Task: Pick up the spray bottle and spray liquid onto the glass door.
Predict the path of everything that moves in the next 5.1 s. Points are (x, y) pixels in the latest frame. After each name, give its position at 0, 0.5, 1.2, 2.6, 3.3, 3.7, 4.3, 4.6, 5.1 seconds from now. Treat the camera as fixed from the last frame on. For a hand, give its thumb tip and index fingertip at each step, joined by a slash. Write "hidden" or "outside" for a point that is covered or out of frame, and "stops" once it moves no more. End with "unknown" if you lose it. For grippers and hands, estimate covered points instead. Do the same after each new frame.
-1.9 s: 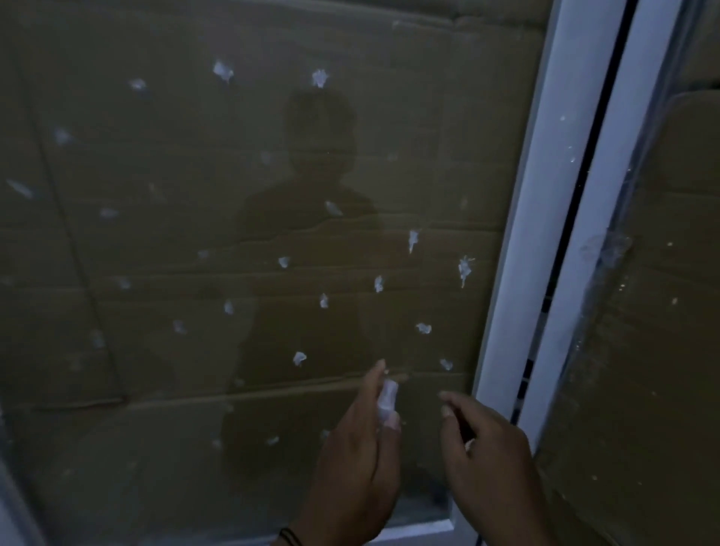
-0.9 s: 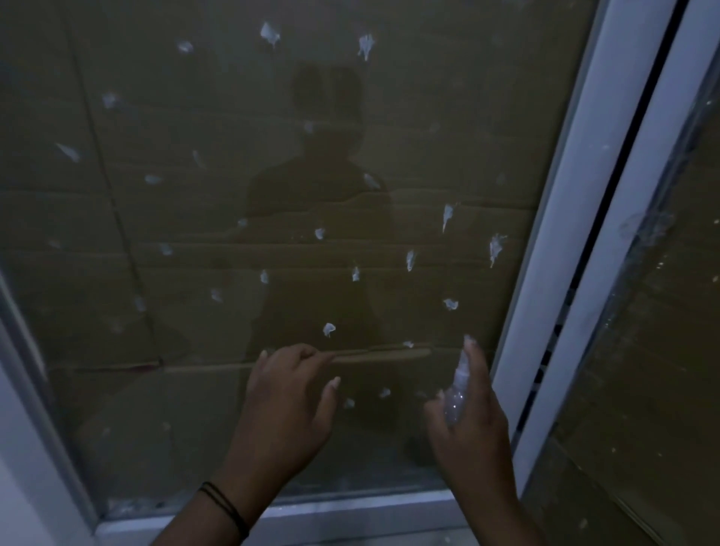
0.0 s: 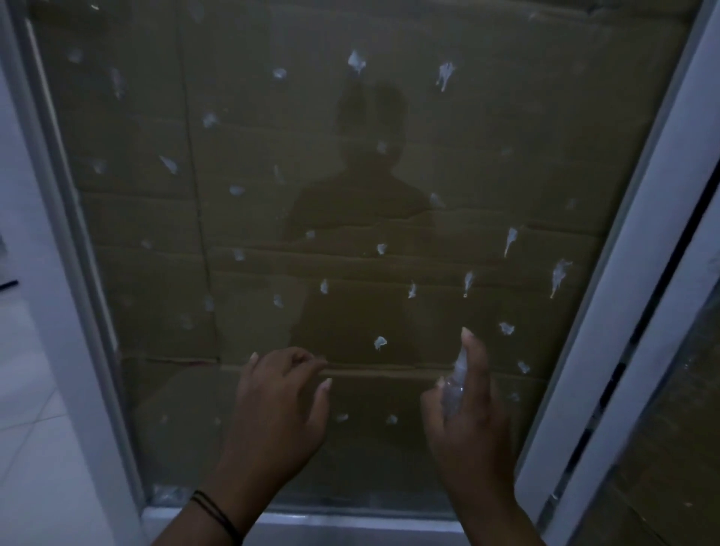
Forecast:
small clear spray bottle: (453, 390) (444, 383) (384, 390) (265, 370) (216, 367) (220, 394) (236, 422) (244, 434) (312, 467)
left hand: (326, 383)/(325, 373) (301, 384)/(302, 373) (261, 392)/(262, 376) (142, 407)/(140, 391) (100, 408)/(101, 392) (101, 404)/(114, 389) (151, 347)/(161, 349) (168, 393)/(179, 392) (180, 489)/(190, 472)
right hand: (429, 387)/(455, 328) (423, 379)/(446, 320) (362, 401)/(372, 339) (250, 376)/(259, 307) (205, 378)/(204, 310) (206, 410)/(208, 354) unknown

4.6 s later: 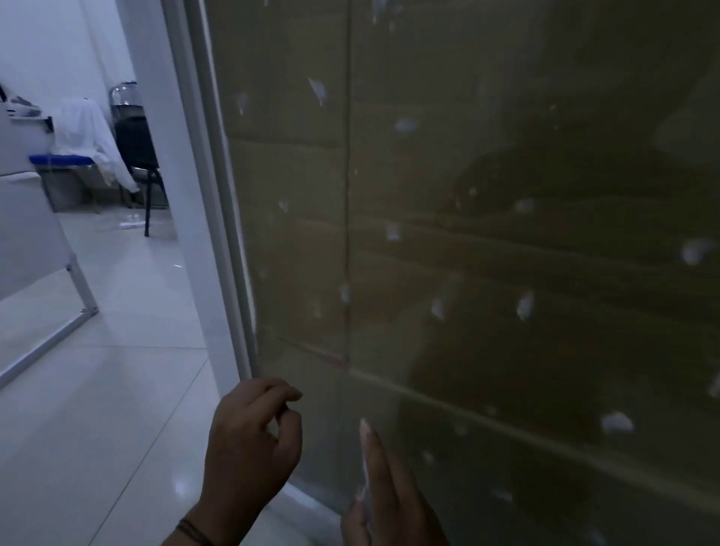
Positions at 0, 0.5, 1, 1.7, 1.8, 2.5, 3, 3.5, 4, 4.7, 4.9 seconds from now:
small clear spray bottle: (364, 491) outside outside outside outside outside outside outside outside outside outside
left hand: (283, 403)/(297, 400) outside outside outside outside outside outside outside outside outside outside
right hand: (378, 489)/(360, 437) outside outside/(513, 538) outside outside outside outside outside unknown

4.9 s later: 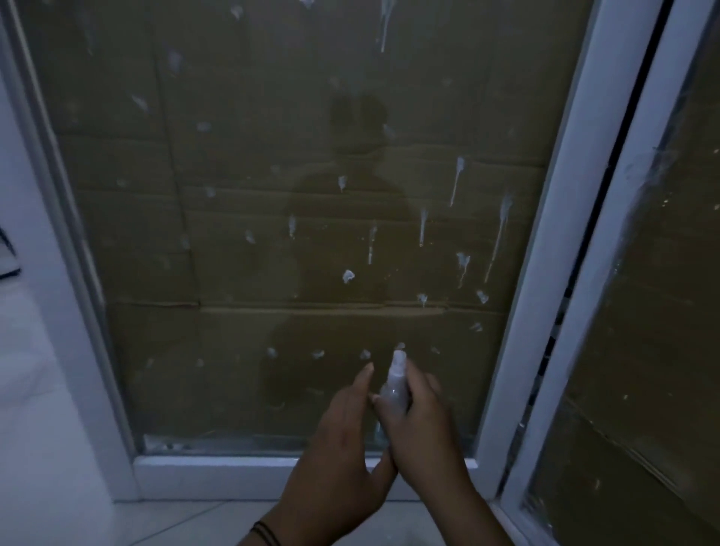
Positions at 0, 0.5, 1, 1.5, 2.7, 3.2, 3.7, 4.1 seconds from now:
small clear spray bottle: (395, 388) (280, 425) (155, 432) (119, 425) (215, 431) (278, 418) (341, 429) (378, 432)
left hand: (404, 448)/(377, 366) (295, 454)/(273, 378) (183, 434)/(151, 378) (150, 420)/(113, 381) (232, 436)/(228, 384) (292, 418)/(291, 373) (354, 431)/(355, 382) (386, 429)/(390, 385)
right hand: (375, 385)/(386, 351) (264, 405)/(266, 388) (247, 403)/(263, 371) (258, 394)/(265, 376) (307, 396)/(311, 387) (354, 390)/(356, 380) (397, 391)/(396, 382) (431, 392)/(428, 380)

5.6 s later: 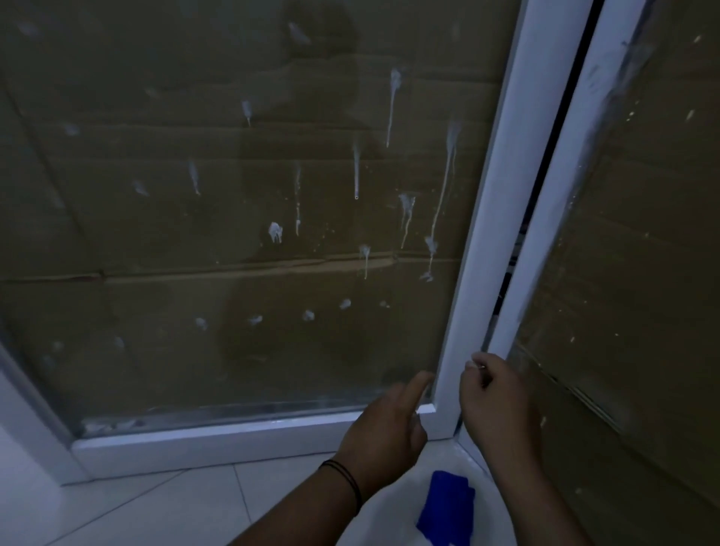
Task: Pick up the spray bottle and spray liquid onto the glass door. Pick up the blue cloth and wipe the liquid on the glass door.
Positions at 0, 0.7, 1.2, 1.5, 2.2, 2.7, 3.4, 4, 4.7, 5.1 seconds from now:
small clear spray bottle: (419, 410) (228, 428) (121, 473) (85, 476) (323, 450) (502, 519) outside outside hidden hidden
blue cloth: (448, 510) (448, 510) (448, 510) (448, 510) (448, 510) (448, 510) (448, 510) (441, 506) (364, 415) (191, 407)
left hand: (424, 413)/(432, 365) (232, 429)/(227, 381) (117, 475)/(107, 427) (95, 465)/(59, 423) (319, 474)/(306, 411) (401, 461)/(399, 425) (400, 452)/(400, 428) (368, 469)/(371, 445) (341, 410)/(345, 424) (181, 380)/(194, 365)
right hand: (472, 362)/(470, 352) (365, 363)/(363, 352) (285, 377)/(292, 382) (257, 397)/(258, 393) (285, 485)/(299, 445) (488, 513)/(498, 507) outside (450, 511)/(456, 524) (373, 413)/(367, 399) (211, 387)/(204, 390)

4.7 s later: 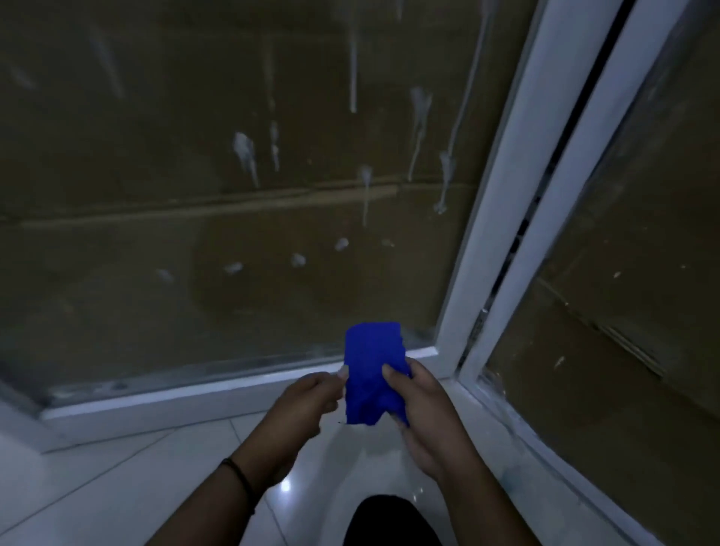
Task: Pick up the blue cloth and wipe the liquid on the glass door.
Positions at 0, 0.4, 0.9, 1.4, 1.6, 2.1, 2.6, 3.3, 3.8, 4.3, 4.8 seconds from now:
blue cloth: (375, 373) (165, 382) outside outside outside outside hidden hidden hidden hidden hidden
left hand: (348, 369)/(351, 382) (133, 356)/(151, 334) outside outside outside outside unknown
right hand: (383, 367)/(374, 352) (177, 363)/(168, 367) outside outside outside outside unknown

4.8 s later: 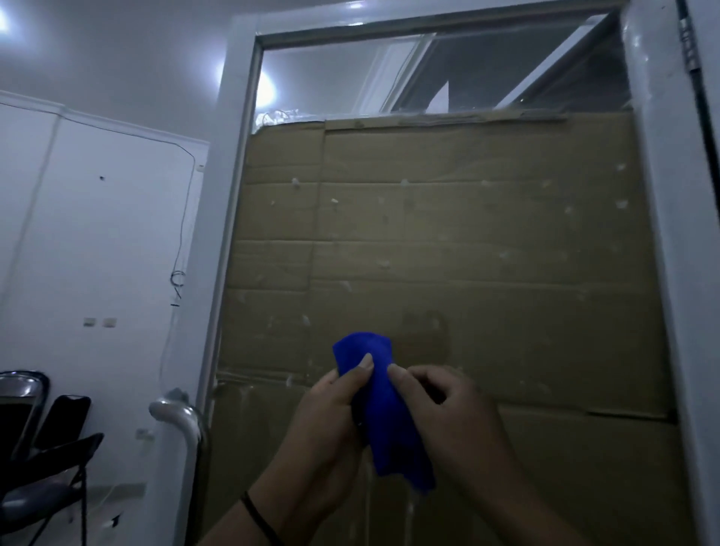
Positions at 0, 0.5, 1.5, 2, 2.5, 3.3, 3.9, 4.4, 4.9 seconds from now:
blue cloth: (382, 408) (311, 338) (246, 188) (278, 187) (260, 173) (285, 167) (362, 184) (310, 181) (375, 192)
left hand: (375, 361)/(389, 364) (310, 312)/(321, 311) (255, 198)/(249, 182) (282, 197)/(285, 189) (262, 181)/(257, 168) (289, 178)/(287, 164) (362, 193)/(364, 177) (312, 190)/(309, 176) (376, 201)/(375, 186)
right hand: (393, 364)/(390, 387) (320, 318)/(319, 313) (318, 235)/(319, 236) (368, 219)/(371, 218) (385, 205)/(387, 203) (403, 224)/(408, 224) (426, 223)/(426, 213) (440, 220)/(440, 215) (438, 226)/(433, 220)

